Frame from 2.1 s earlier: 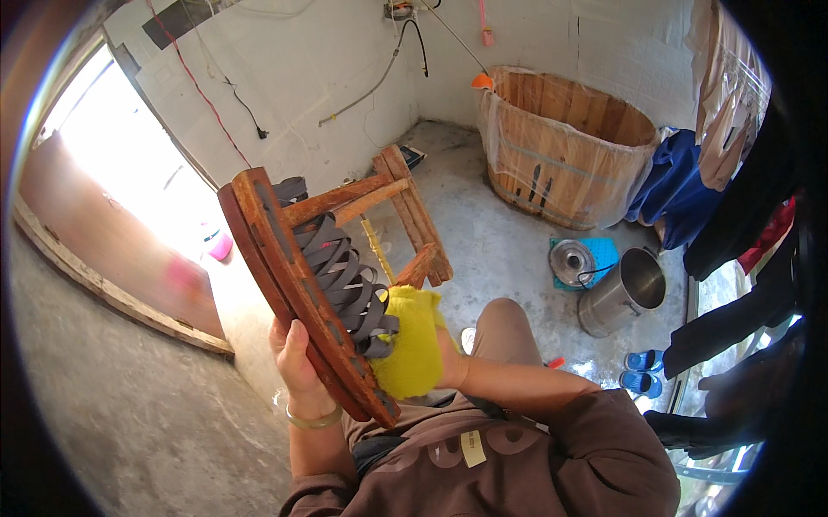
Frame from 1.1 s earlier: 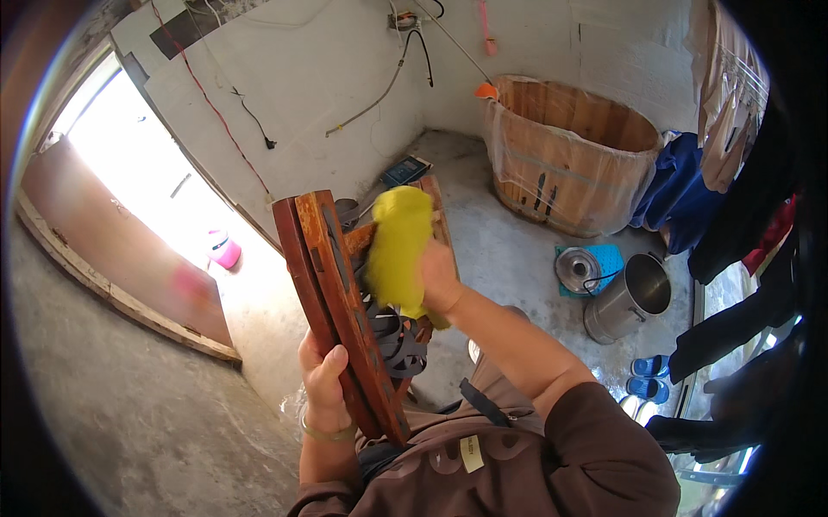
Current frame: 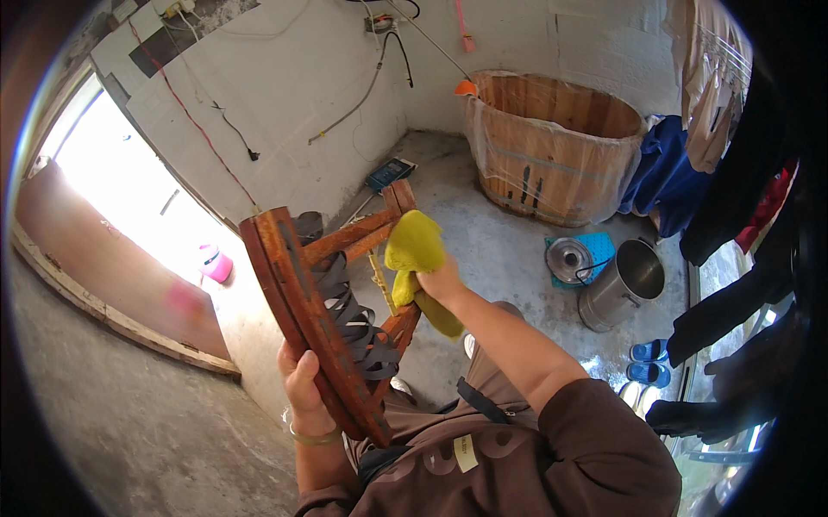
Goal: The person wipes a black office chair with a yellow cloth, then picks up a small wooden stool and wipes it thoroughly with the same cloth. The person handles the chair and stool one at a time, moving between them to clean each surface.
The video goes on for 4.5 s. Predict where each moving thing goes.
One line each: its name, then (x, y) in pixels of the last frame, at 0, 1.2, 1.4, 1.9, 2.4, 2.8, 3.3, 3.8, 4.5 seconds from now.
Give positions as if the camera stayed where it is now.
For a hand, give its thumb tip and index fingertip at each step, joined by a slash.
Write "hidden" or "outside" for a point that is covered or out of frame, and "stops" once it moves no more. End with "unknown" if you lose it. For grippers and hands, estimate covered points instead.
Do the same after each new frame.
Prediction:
wooden folding stool: (334, 300) (377, 308) (375, 310) (364, 300) (347, 295) (342, 312) (338, 322) (338, 326) (333, 341)
yellow cloth: (418, 262) (431, 258) (424, 247) (403, 255) (399, 254) (395, 308) (404, 324) (432, 291) (356, 309)
left hand: (306, 351)/(314, 321) (381, 340)/(366, 320) (378, 341)/(368, 318) (363, 319)/(349, 298) (323, 316)/(373, 313) (306, 312)/(322, 306) (305, 315)/(317, 309) (305, 314)/(321, 306) (310, 331)/(327, 320)
right hand: (411, 261)/(412, 246) (399, 263)/(398, 242) (398, 261)/(391, 245) (384, 227)/(384, 212) (377, 251)/(385, 226) (378, 336)/(374, 303) (389, 334)/(384, 314) (412, 306)/(408, 288) (336, 336)/(335, 332)

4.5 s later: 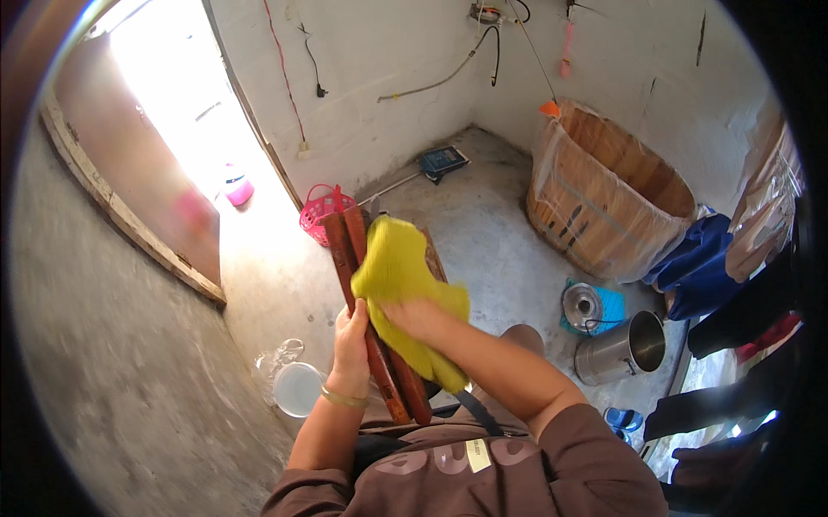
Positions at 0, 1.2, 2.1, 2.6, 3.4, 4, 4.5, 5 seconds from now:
wooden folding stool: (378, 317) (391, 295) (355, 286) (358, 291) (372, 305) (362, 288) stops
yellow cloth: (404, 287) (451, 268) (494, 304) (489, 301) (443, 311) (518, 261) (455, 311) (436, 360)
left hand: (359, 298)/(377, 291) (343, 342)/(359, 303) (287, 306)/(327, 289) (279, 316)/(321, 280) (311, 319)/(340, 303) (297, 311)/(325, 282) (296, 316)/(335, 284) (293, 317)/(330, 280)
right hand: (374, 308)/(371, 303) (415, 275)/(417, 244) (466, 307)/(462, 283) (472, 299)/(471, 284) (427, 316)/(423, 302) (501, 283)/(494, 270) (449, 318)/(430, 304) (442, 345)/(416, 328)

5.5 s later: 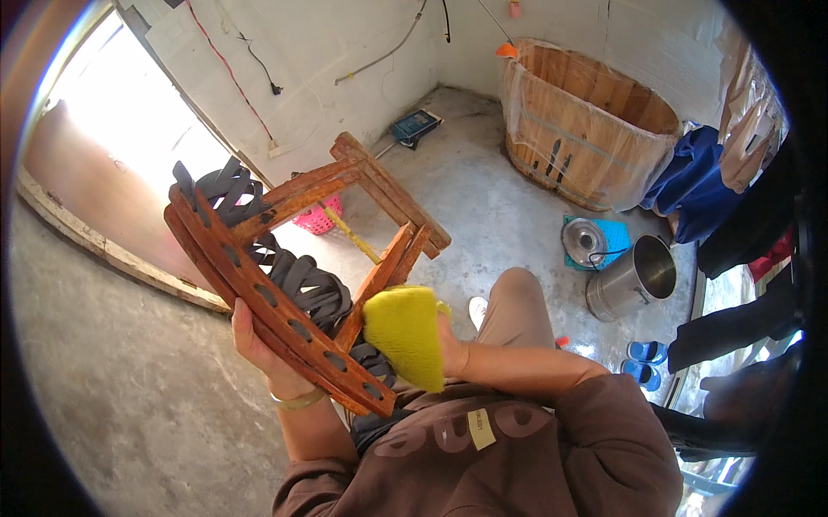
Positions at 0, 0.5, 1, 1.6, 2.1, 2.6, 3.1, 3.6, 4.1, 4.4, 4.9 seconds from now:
wooden folding stool: (307, 265) (302, 264) (313, 267) (309, 267) (318, 282) (318, 295) (350, 300) (348, 304) (344, 289) (341, 281) (351, 304)
yellow cloth: (406, 333) (451, 284) (430, 271) (420, 284) (420, 275) (396, 298) (402, 306) (392, 312) (383, 305) (379, 296) (407, 290)
left hand: (240, 297)/(267, 253) (214, 303)/(231, 263) (223, 293)/(241, 262) (232, 291)/(249, 259) (257, 302)/(286, 286) (259, 326)/(281, 308) (262, 324)/(265, 311) (300, 306)/(306, 292) (309, 266)/(327, 262) (312, 260)/(331, 255) (324, 285)/(350, 283)
right hand: (401, 327)/(384, 304) (438, 282)/(437, 264) (418, 278)/(416, 256) (398, 283)/(392, 262) (388, 267)/(392, 247) (352, 283)/(359, 273) (369, 292)/(368, 289) (359, 297)/(357, 293) (349, 288)/(343, 279) (350, 280)/(346, 274) (393, 287)/(385, 280)

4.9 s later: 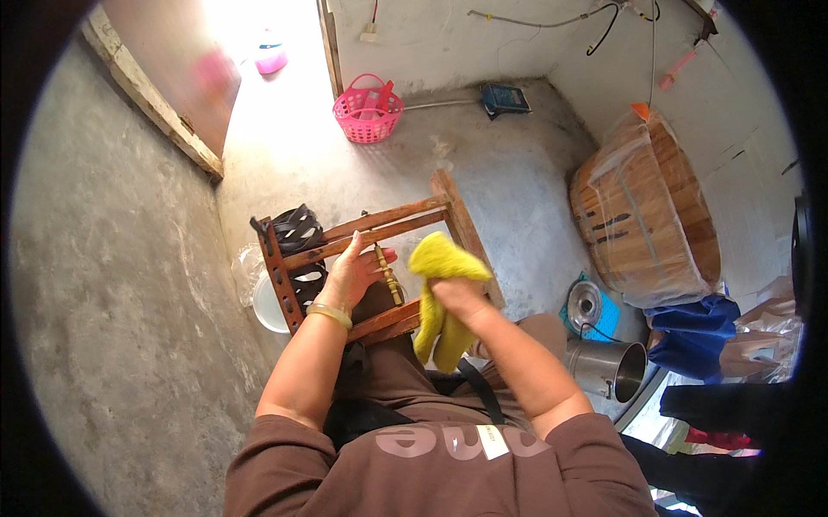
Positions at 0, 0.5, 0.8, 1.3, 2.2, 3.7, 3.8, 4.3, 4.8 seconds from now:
yellow cloth: (444, 287) (388, 258) (425, 253) (434, 262) (454, 261) (499, 273) (499, 266) (386, 268) (403, 270)
left hand: (356, 233)/(383, 242) (384, 256)/(393, 247) (386, 264)/(396, 253) (391, 270)/(401, 261) (368, 254)/(404, 258) (365, 251)/(401, 269) (366, 251)/(401, 267) (386, 271)/(396, 248) (365, 253)/(387, 247)
right hand: (431, 276)/(425, 260) (390, 253)/(373, 254) (400, 269)/(401, 252) (417, 269)/(418, 245) (425, 272)/(428, 253) (500, 255)/(508, 240) (481, 258)/(488, 238) (372, 296)/(370, 270) (389, 292)/(384, 269)

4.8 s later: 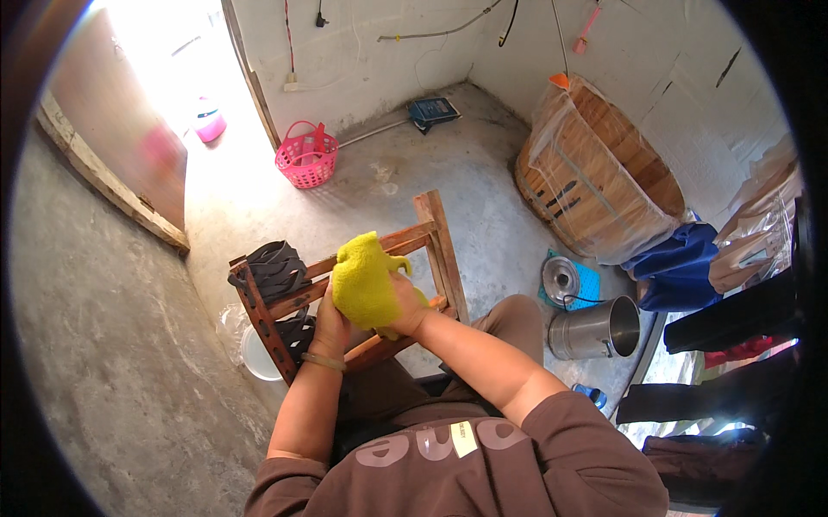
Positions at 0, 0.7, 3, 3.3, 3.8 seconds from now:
yellow cloth: (369, 282) (420, 274) (427, 312) stops
left hand: (332, 276)/(351, 267) (327, 273)/(370, 285) (312, 270)/(359, 286) stops
right hand: (362, 305)/(352, 285) (412, 277)/(413, 261) (426, 334)/(424, 325) (425, 333)/(421, 323) (436, 336)/(433, 327)

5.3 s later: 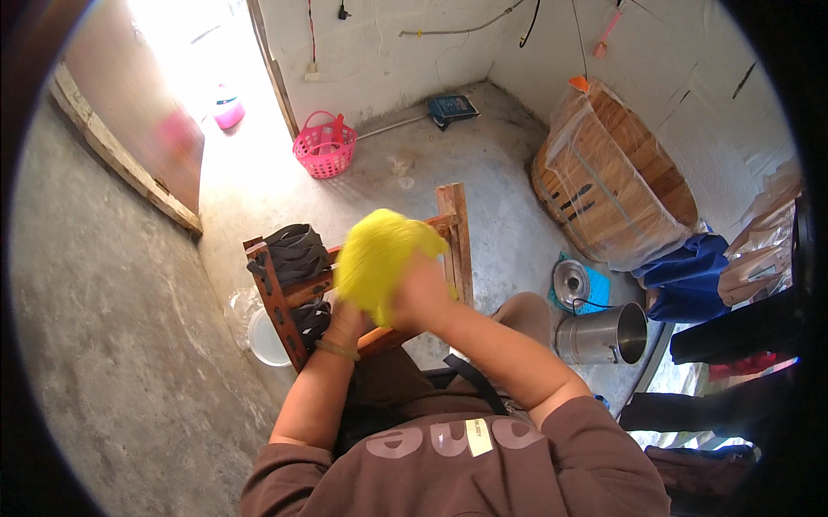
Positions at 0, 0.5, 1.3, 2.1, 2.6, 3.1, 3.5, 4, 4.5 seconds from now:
yellow cloth: (383, 261) (417, 243) (439, 235) (430, 241) (397, 241) (352, 290) (404, 274) (495, 220) (460, 262)
left hand: (358, 267)/(370, 260) (371, 274)/(383, 267) (377, 273)/(387, 273) (383, 273)/(393, 275) (377, 271)/(385, 265) (382, 290)/(364, 259) (384, 284)/(382, 264) (367, 266)/(377, 265) (347, 260)/(369, 268)
right hand: (387, 288)/(384, 274) (423, 265)/(418, 254) (444, 251)/(440, 238) (429, 251)/(425, 233) (405, 257)/(400, 238) (360, 317)/(349, 302) (414, 277)/(411, 268) (499, 213)/(499, 196) (467, 272)/(467, 270)

